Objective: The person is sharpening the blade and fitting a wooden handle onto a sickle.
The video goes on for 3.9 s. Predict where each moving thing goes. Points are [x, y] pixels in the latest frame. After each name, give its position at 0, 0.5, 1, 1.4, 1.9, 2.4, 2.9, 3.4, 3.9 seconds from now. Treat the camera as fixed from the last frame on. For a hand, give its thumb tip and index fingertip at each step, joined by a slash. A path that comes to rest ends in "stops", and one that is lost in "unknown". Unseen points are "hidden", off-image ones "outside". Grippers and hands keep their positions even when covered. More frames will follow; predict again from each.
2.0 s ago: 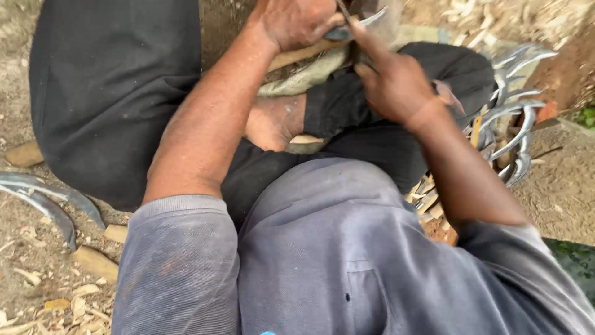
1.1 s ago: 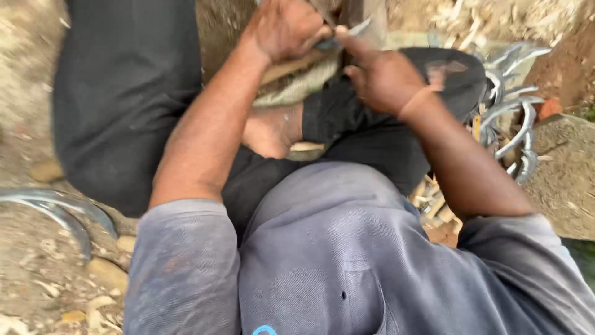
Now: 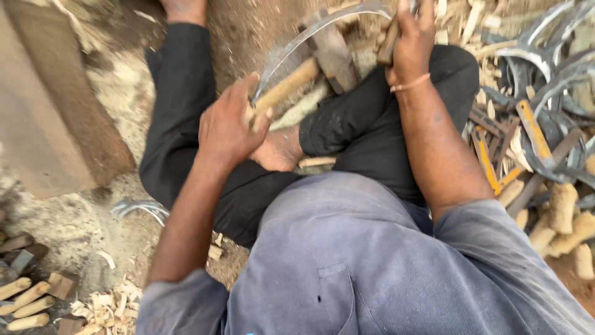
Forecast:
curved steel sickle blade: [311, 31] outside outside outside outside outside [354, 25] [312, 100] [293, 65]
metal file with yellow stripe and wooden grip: [405, 11] outside outside outside [333, 5] [328, 6] outside outside outside
short wooden sickle handle: [248, 114] [89, 59] [104, 64] [114, 68] [125, 67] [118, 55] [298, 77] [221, 44] [200, 16]
left hand: [267, 115]/[254, 83] [95, 39]/[24, 29] [109, 40]/[39, 31] [123, 41]/[54, 35] [132, 40]/[69, 32] [130, 26]/[68, 16] [289, 90]/[291, 68] [254, 62]/[252, 44] [256, 50]/[248, 41]
right hand: [405, 6]/outside [378, 21]/outside [357, 41]/[358, 21] [354, 44]/[352, 24] [350, 49]/[346, 33] [346, 54]/[342, 37] [397, 15]/outside [381, 41]/[373, 27] [354, 12]/outside

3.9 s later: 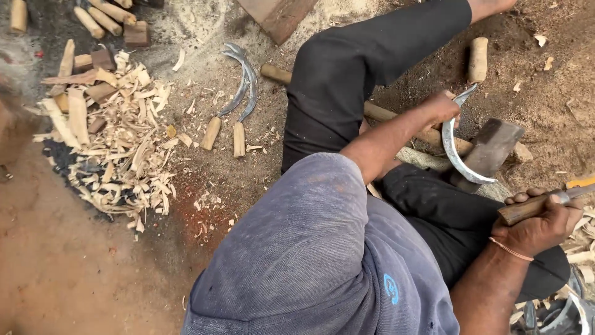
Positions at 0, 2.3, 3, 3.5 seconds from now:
curved steel sickle blade: [451, 152] [457, 160] [457, 165] [452, 165]
metal file with yellow stripe and wooden grip: [576, 189] [481, 194] [486, 176] [473, 188]
left hand: [459, 116]/[460, 106] [472, 155]/[461, 153] [466, 156]/[461, 154] [463, 159]/[453, 153]
right hand: [553, 203]/[576, 192] [468, 230]/[492, 212] [465, 199]/[494, 177] [457, 227]/[479, 208]

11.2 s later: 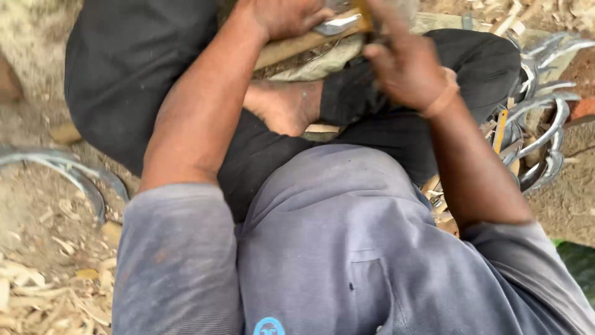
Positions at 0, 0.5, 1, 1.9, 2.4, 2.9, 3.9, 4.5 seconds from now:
metal file with yellow stripe and wooden grip: [364, 17] [379, 59] [356, 19] [351, 22] [364, 55] [377, 61] [347, 20] [387, 27]
right hand: [364, 58]/[368, 9] [398, 103]/[398, 55] [362, 57]/[360, 12] [366, 78]/[367, 32] [375, 104]/[376, 54] [382, 109]/[384, 57] [357, 68]/[357, 17] [386, 63]/[392, 15]

